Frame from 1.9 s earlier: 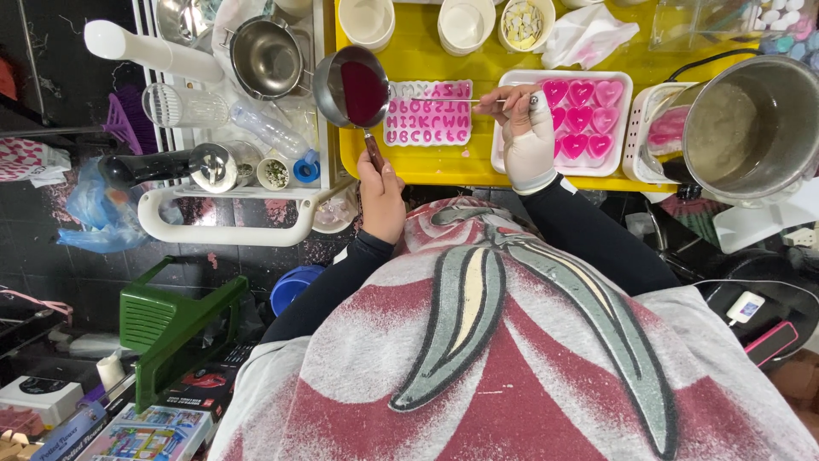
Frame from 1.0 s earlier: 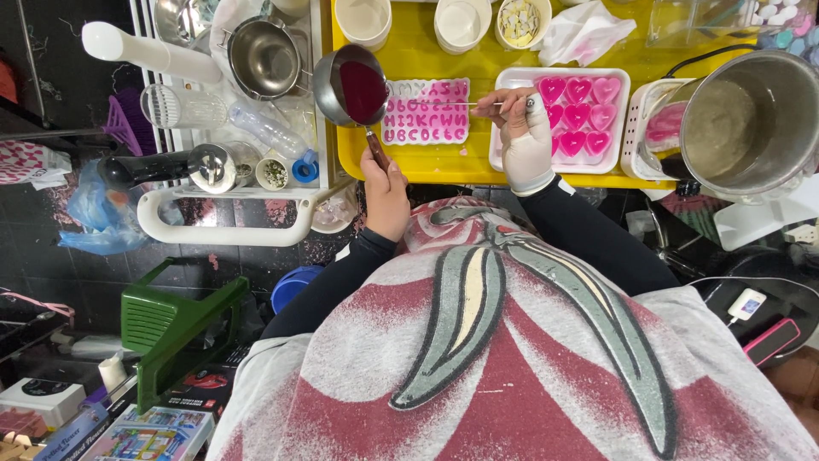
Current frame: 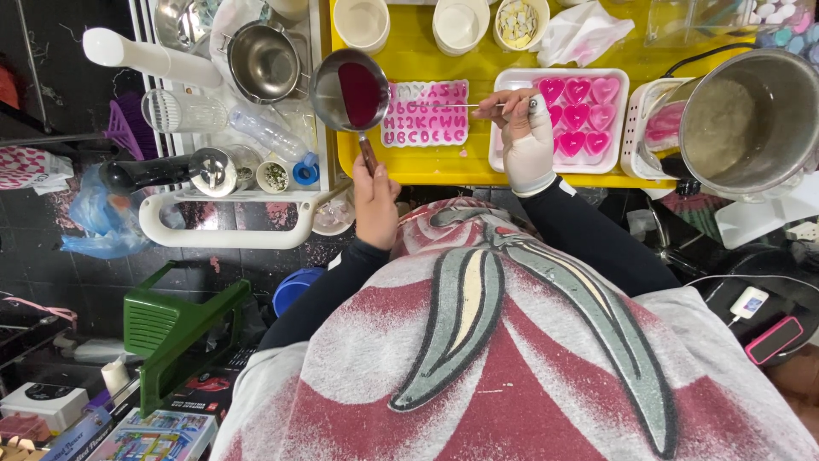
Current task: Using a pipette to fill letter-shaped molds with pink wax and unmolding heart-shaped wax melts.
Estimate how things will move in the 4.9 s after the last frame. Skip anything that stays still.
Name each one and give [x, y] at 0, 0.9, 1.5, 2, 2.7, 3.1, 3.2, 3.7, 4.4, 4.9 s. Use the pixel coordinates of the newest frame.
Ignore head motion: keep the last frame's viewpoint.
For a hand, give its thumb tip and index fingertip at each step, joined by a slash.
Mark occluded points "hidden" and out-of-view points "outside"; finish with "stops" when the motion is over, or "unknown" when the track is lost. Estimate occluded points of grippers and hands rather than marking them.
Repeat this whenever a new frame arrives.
small steel saucepan with wooden handle: [351, 93] [340, 107] [339, 105] [341, 109] [361, 107] [382, 101] [383, 99] [379, 95] stops
long thin metal stirring spoon: [462, 105] [463, 99] [458, 113] [445, 132] [463, 140] [484, 122] [485, 121] [476, 120] [469, 120] [469, 121]
left hand: [381, 169]/[377, 150] [358, 185]/[359, 163] [356, 185]/[356, 163] [355, 188]/[355, 167] [370, 186]/[371, 167] [398, 177]/[394, 160] [401, 175]/[398, 159] [407, 173]/[397, 153] stops
right hand: [523, 103]/[510, 112] [514, 94]/[501, 99] [482, 126]/[475, 127] [460, 155]/[461, 157] [485, 166]/[482, 165] [530, 142]/[520, 140] [529, 141]/[519, 140] [519, 141]/[508, 140] [508, 140]/[498, 140] [508, 142]/[497, 142]

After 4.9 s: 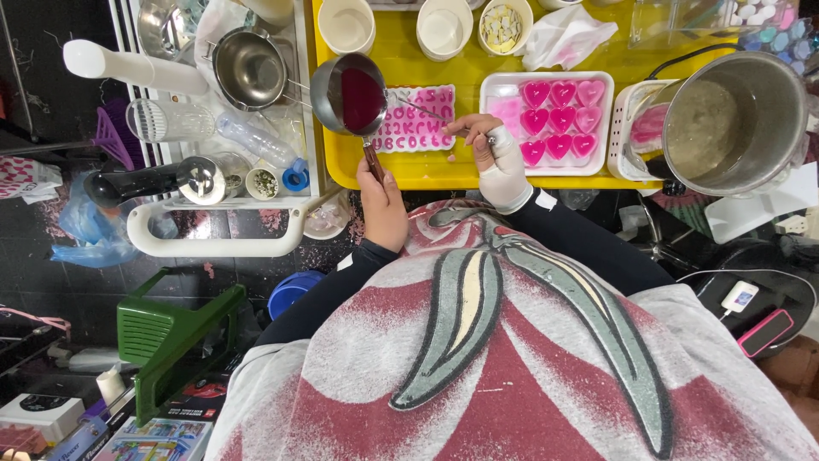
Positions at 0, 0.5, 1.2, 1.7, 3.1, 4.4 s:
small steel saucepan with wooden handle: [349, 96] [350, 96] [352, 96] [349, 98] [350, 110] [392, 94]
long thin metal stirring spoon: [438, 119] [438, 119] [438, 120] [438, 120] [439, 116] [473, 121]
left hand: [387, 174]/[373, 152] [390, 174]/[374, 152] [391, 175]/[374, 152] [383, 175]/[374, 155] [376, 189]/[368, 169] [423, 176]/[410, 152]
right hand: [477, 139]/[467, 140] [476, 139]/[467, 141] [477, 140]/[469, 140] [478, 138]/[468, 140] [458, 134]/[454, 131] [504, 138]/[493, 136]

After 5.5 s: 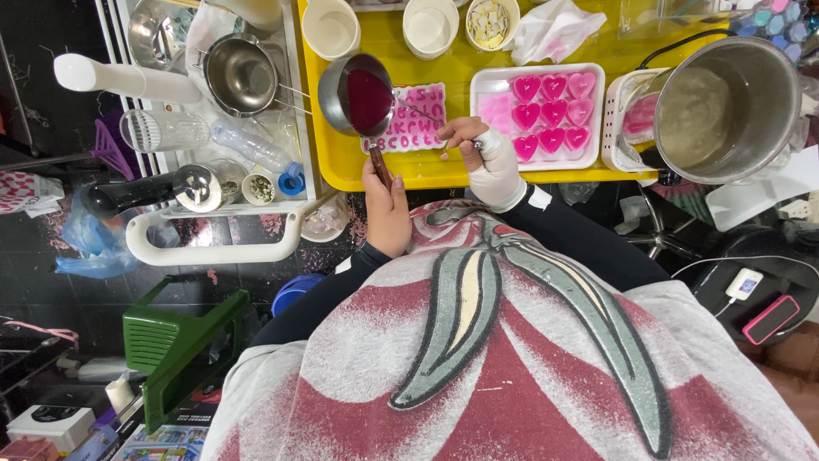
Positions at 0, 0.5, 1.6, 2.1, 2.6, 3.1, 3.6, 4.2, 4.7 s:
small steel saucepan with wooden handle: [357, 97] [357, 97] [359, 98] [357, 100] [342, 110] stops
long thin metal stirring spoon: [434, 122] [434, 121] [435, 121] [439, 120] [439, 109] [439, 111] [445, 139] [456, 144] [446, 151]
left hand: [397, 179]/[377, 152] [399, 178]/[379, 152] [401, 180]/[379, 153] [388, 178]/[375, 157] [366, 188]/[362, 169] stops
right hand: [460, 143]/[453, 144] [461, 144]/[453, 144] [462, 142]/[454, 143] [468, 141]/[458, 141] [453, 126]/[447, 127] [458, 128]/[452, 128] [459, 159]/[457, 160] [473, 168]/[463, 168] [457, 177]/[452, 177]

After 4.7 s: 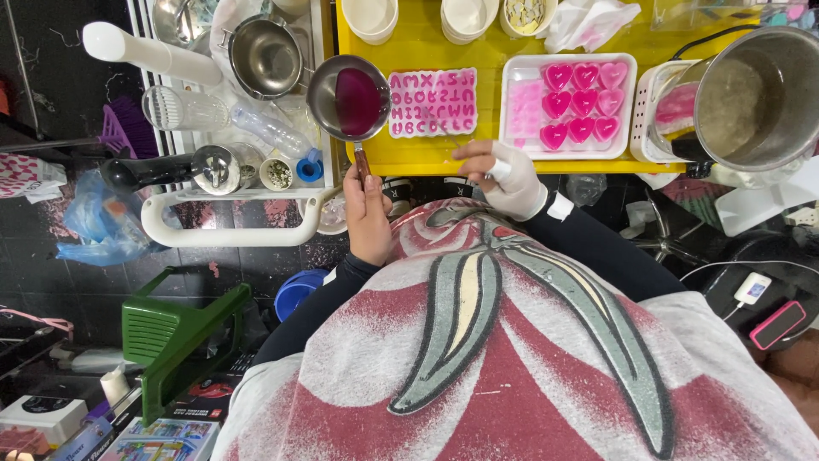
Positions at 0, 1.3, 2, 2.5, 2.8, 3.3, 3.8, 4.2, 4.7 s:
small steel saucepan with wooden handle: [349, 101] [362, 96] [368, 95] [363, 96] [361, 96] [359, 96] [359, 97] [359, 97] [411, 107]
long thin metal stirring spoon: [461, 145] [467, 169] [472, 172] [492, 154] [465, 169] [478, 164] [462, 171] [469, 167] [483, 143]
left hand: [372, 180]/[367, 158] [373, 177]/[374, 160] [374, 176]/[373, 158] [371, 176]/[372, 158] [370, 176]/[369, 159] [368, 176]/[367, 158] [369, 177]/[368, 159] [370, 177]/[366, 157] [394, 189]/[394, 170]
right hand: [470, 172]/[466, 172] [463, 207]/[464, 199] [470, 216]/[465, 203] [492, 184]/[487, 181] [457, 209]/[452, 199] [471, 203]/[472, 195] [458, 219]/[450, 201] [464, 211]/[458, 196] [509, 161]/[497, 158]

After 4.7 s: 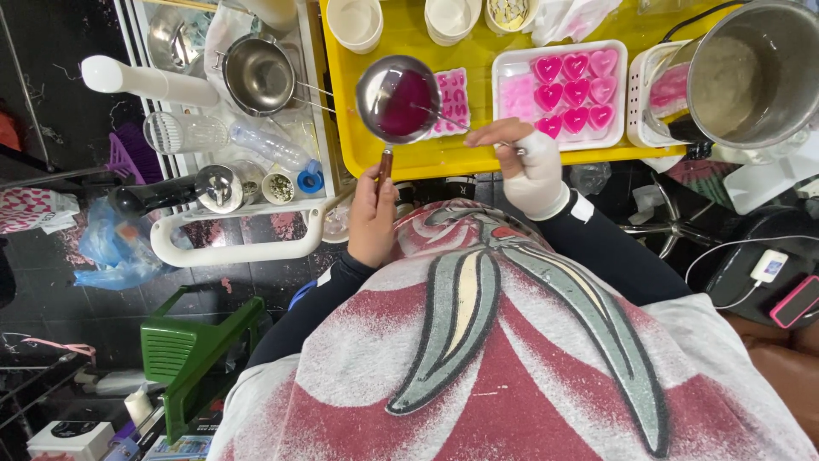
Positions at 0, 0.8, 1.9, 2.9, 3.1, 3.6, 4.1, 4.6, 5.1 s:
small steel saucepan with wooden handle: [398, 102] [419, 107] [422, 108] [293, 90] [294, 88] [312, 86] [320, 87] [325, 86] [331, 85]
long thin metal stirring spoon: [470, 131] [493, 144] [535, 111] [456, 136] [446, 150] [459, 145] [465, 141] [461, 142] [472, 141]
left hand: [389, 186]/[388, 167] [402, 190]/[397, 169] [403, 190]/[399, 169] [314, 178]/[315, 159] [315, 175]/[316, 157] [324, 173]/[328, 158] [328, 173]/[333, 156] [332, 173]/[335, 154] [335, 172]/[338, 153]
right hand: [496, 146]/[485, 144] [518, 152]/[505, 152] [606, 106]/[593, 107] [465, 176]/[459, 167] [459, 189]/[453, 179] [465, 182]/[459, 176] [467, 181]/[465, 174] [462, 190]/[457, 179] [478, 177]/[471, 171]

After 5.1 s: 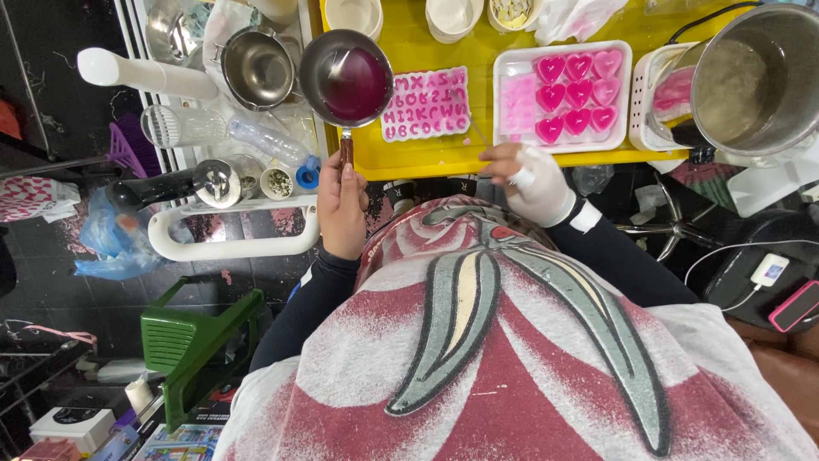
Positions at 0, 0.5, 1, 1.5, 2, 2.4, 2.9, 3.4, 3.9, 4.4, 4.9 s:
small steel saucepan with wooden handle: [347, 82] [353, 82] [353, 82] [355, 83] [357, 84] [360, 83] [365, 84] [365, 83] [366, 82] [465, 73] [645, 87]
long thin metal stirring spoon: [488, 142] [493, 135] [489, 144] [487, 140] [488, 142] [485, 158] [489, 161] [490, 161] [514, 151] [663, 119] [745, 164]
left hand: [348, 170]/[351, 151] [351, 169]/[354, 151] [353, 171]/[357, 153] [355, 171]/[359, 154] [356, 170]/[360, 153] [357, 170]/[361, 152] [361, 172]/[364, 152] [361, 170]/[365, 153] [359, 170]/[364, 153] [403, 160]/[409, 153] [537, 140]/[536, 142]
right hand: [493, 178]/[487, 172] [506, 173]/[503, 167] [500, 182]/[496, 176] [499, 178]/[492, 172] [495, 182]/[488, 175] [492, 198]/[489, 188] [496, 201]/[492, 192] [500, 197]/[497, 190] [532, 178]/[525, 174] [815, 189]/[773, 169] outside

